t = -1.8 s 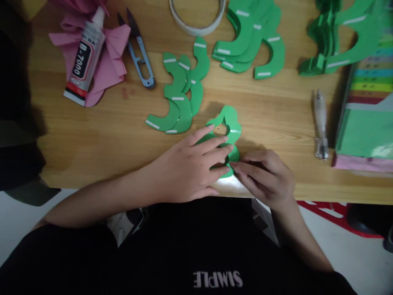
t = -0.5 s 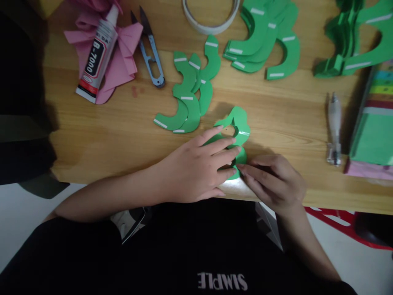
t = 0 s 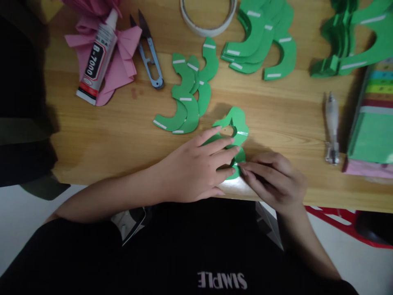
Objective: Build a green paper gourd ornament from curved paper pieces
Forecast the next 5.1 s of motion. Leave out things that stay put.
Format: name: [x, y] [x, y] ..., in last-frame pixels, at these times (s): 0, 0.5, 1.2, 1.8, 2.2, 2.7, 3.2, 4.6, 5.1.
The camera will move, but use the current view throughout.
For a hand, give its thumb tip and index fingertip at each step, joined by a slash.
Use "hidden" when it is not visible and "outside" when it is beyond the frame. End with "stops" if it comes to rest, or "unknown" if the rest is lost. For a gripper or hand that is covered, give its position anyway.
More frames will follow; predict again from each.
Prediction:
layered green paper gourd: [238, 143] [238, 143] [238, 143] [238, 143] [238, 143] [238, 143] [238, 143] [238, 143] [240, 153]
left hand: [224, 191]/[233, 169] [224, 192]/[232, 170] [224, 190]/[234, 171] [222, 189]/[232, 172] [229, 179]/[233, 168] [230, 179]/[231, 167] [226, 182]/[232, 170] [197, 159]/[210, 134] [265, 172]/[247, 121]
right hand: [245, 171]/[242, 167] [244, 172]/[238, 168] [241, 168]/[237, 167] [268, 172]/[271, 173] [251, 184]/[251, 160] [250, 187]/[247, 161] [250, 186]/[245, 163] [267, 192]/[261, 176] [274, 178]/[268, 164]

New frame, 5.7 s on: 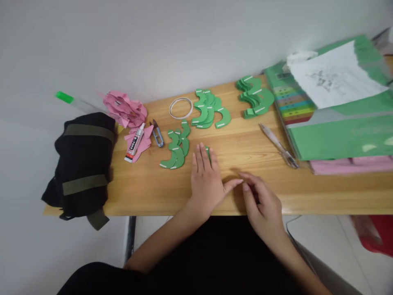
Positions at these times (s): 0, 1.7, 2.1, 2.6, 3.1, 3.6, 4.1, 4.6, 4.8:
layered green paper gourd: [208, 153] [210, 172] [210, 172] [209, 169] [208, 172] [211, 170] [210, 161] stops
left hand: [243, 179]/[211, 149] [198, 150]/[203, 139] [191, 168]/[200, 157] [206, 172]/[216, 163] [191, 167]/[203, 157] [173, 170]/[173, 164] [176, 169]/[173, 161] [177, 171]/[179, 165] [174, 172]/[178, 164]
right hand: [246, 186]/[239, 176] [378, 11]/[354, 24] [213, 156]/[214, 161] [206, 167]/[205, 176] [211, 163]/[209, 168] [207, 183]/[213, 162] [208, 172]/[215, 154] [183, 156]/[175, 147] [185, 152]/[180, 141]

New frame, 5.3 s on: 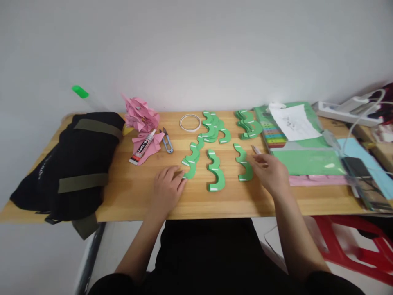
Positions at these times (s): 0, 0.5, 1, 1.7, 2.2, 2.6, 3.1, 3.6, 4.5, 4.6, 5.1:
left hand: [184, 178]/[185, 174] [210, 176]/[210, 164] [207, 182]/[211, 165] [208, 182]/[211, 165] [207, 182]/[211, 165] [207, 182]/[211, 165] [207, 181]/[211, 167] [205, 159]/[211, 151] [197, 179]/[205, 174] [196, 183]/[204, 178] [222, 205]/[215, 192]
right hand: [249, 161]/[251, 158] [214, 157]/[208, 156] [212, 155]/[207, 155] [211, 156]/[208, 156] [212, 156]/[210, 157] [210, 154]/[209, 156] [213, 151]/[213, 154] [301, 118]/[304, 118] [304, 118]/[305, 118] [301, 117]/[303, 117] [261, 153]/[260, 154]

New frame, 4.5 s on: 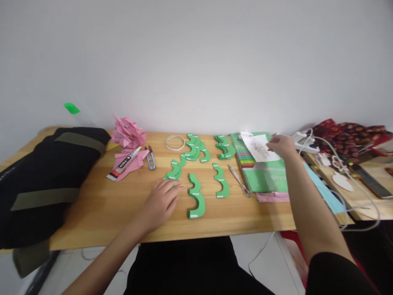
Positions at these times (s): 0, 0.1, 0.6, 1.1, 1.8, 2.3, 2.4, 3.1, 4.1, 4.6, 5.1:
left hand: [176, 195]/[185, 190] [174, 199]/[183, 194] [199, 222]/[193, 209] [192, 208]/[192, 194] [192, 208]/[191, 194] [191, 208]/[192, 194] [191, 208]/[191, 194] [191, 211]/[190, 206] [189, 217]/[190, 215] stops
right hand: [266, 145]/[266, 145] [264, 144]/[266, 144] [232, 171]/[232, 172] [197, 197]/[192, 196] [196, 196]/[195, 199] [203, 195]/[204, 198] [226, 176]/[228, 177] [252, 150]/[251, 151] [194, 218]/[192, 221] [190, 216]/[191, 218] [191, 216]/[193, 219]

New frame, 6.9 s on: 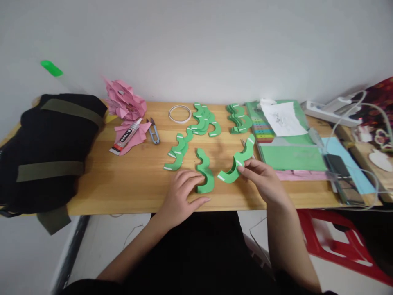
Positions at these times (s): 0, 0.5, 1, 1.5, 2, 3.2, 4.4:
curved green paper piece: [241, 161] [211, 174] [224, 174] [212, 173] [211, 180] [210, 172] [205, 168]
left hand: [210, 198]/[207, 180] [209, 188]/[211, 183] [202, 195]/[199, 182] [206, 196]/[203, 189] [206, 198]/[204, 190] [202, 192]/[200, 186] [200, 190]/[198, 190]
right hand: [237, 167]/[241, 172] [218, 181]/[219, 174] [224, 183]/[226, 177] [215, 183]/[218, 176] [218, 187]/[218, 185] [212, 181]/[215, 179] [210, 175]/[212, 178]

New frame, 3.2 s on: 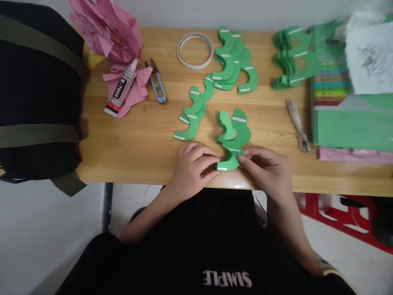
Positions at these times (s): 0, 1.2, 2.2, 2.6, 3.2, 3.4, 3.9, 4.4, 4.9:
curved green paper piece: [237, 146] [230, 141] stops
right hand: [238, 158]/[242, 155] [235, 150]/[237, 153] [233, 148]/[236, 153] [234, 147]/[236, 153] [231, 144]/[233, 153] [231, 142]/[232, 151] [222, 116]/[224, 116] [222, 114]/[222, 115] [219, 116]/[220, 116]

